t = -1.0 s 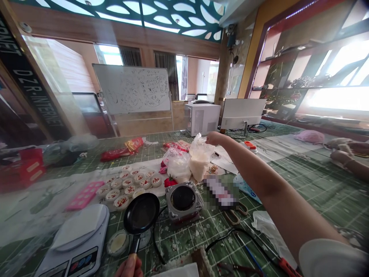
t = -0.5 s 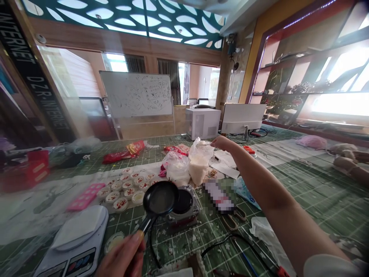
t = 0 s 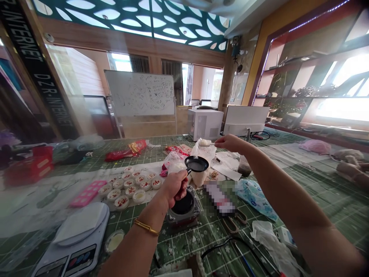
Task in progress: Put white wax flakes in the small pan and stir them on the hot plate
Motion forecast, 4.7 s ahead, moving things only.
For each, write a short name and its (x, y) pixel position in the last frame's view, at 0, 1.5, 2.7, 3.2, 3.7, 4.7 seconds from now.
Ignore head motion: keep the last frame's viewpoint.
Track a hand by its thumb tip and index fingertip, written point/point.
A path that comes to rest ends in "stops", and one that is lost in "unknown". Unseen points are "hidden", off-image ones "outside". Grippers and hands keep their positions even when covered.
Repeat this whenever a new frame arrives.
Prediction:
small black pan with wooden handle: (197, 164) (160, 205) (167, 180) (163, 180) (178, 173) (176, 180)
small white plastic scoop: (205, 143) (167, 193) hidden hidden hidden (182, 171)
left hand: (188, 172)/(187, 180) (138, 235)/(142, 255) (152, 198)/(154, 212) (148, 197)/(150, 211) (166, 184)/(167, 197) (161, 196)/(162, 211)
right hand: (214, 146)/(214, 147) (181, 199)/(178, 194) (200, 150)/(201, 147) (199, 151)/(201, 149) unknown

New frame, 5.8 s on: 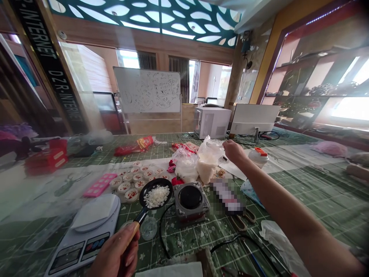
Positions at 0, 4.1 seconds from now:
small black pan with wooden handle: (156, 194) (154, 202)

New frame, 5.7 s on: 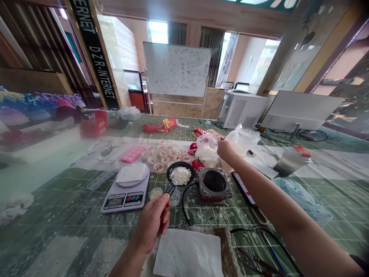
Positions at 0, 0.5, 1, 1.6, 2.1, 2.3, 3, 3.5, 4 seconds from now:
small black pan with wooden handle: (180, 175) (181, 175) (182, 175) (182, 176) (181, 176) (181, 175) (183, 175) (212, 179) (226, 183)
small white plastic scoop: hidden hidden (211, 152) (187, 166) (183, 164) (193, 156) (215, 141) (257, 193) hidden
left hand: (169, 194)/(170, 207) (169, 193)/(171, 208) (171, 195)/(172, 208) (171, 194)/(171, 208) (170, 194)/(170, 207) (170, 193)/(170, 207) (171, 195)/(172, 208) (199, 195)/(197, 211) (203, 185)/(213, 204)

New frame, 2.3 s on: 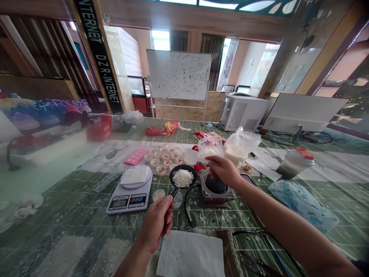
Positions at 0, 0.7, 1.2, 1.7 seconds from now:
small black pan with wooden handle: (183, 177) (185, 177) (213, 180) (227, 185)
small white plastic scoop: (194, 158) (217, 144) (258, 195) hidden
left hand: (172, 195)/(173, 208) (174, 196)/(174, 209) (200, 196)/(199, 211) (205, 186)/(215, 206)
right hand: (211, 163)/(206, 159) (223, 154)/(224, 147) (276, 208)/(270, 201) (288, 235)/(279, 228)

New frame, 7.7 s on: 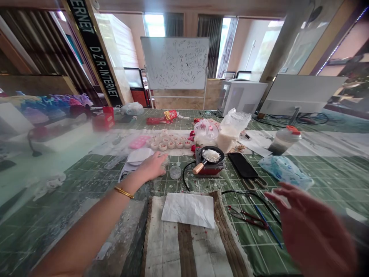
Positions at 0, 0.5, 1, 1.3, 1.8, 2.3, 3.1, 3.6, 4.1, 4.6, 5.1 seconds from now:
thin blue stirring stick: (266, 223) (266, 223) (266, 223) (266, 223) (266, 223) (256, 209) (255, 149) (224, 147) (226, 148) (221, 150) (225, 148)
left hand: (165, 170)/(168, 153) (182, 165)/(181, 158) (182, 162)/(186, 161) (182, 165)/(187, 165) (184, 169)/(188, 168) (189, 168)/(194, 168) (187, 167)/(187, 160) (182, 167)/(185, 161) (180, 167)/(185, 161) (179, 168)/(184, 162) (181, 168)/(188, 162)

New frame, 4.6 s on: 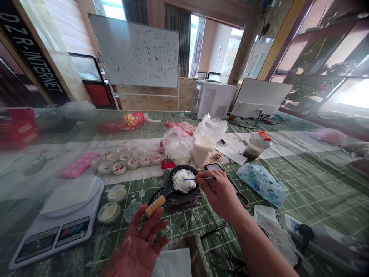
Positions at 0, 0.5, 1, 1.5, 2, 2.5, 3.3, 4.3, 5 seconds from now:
thin blue stirring stick: (197, 178) (203, 175) (197, 179) (203, 175) (198, 179) (194, 182) (204, 175) (201, 174) (191, 178)
left hand: (129, 230)/(144, 205) (131, 231)/(148, 207) (129, 233)/(147, 208) (130, 235)/(147, 210) (131, 234)/(147, 210) (129, 235)/(147, 211) (139, 228)/(135, 248) (138, 228)/(133, 243) (136, 228)/(132, 245)

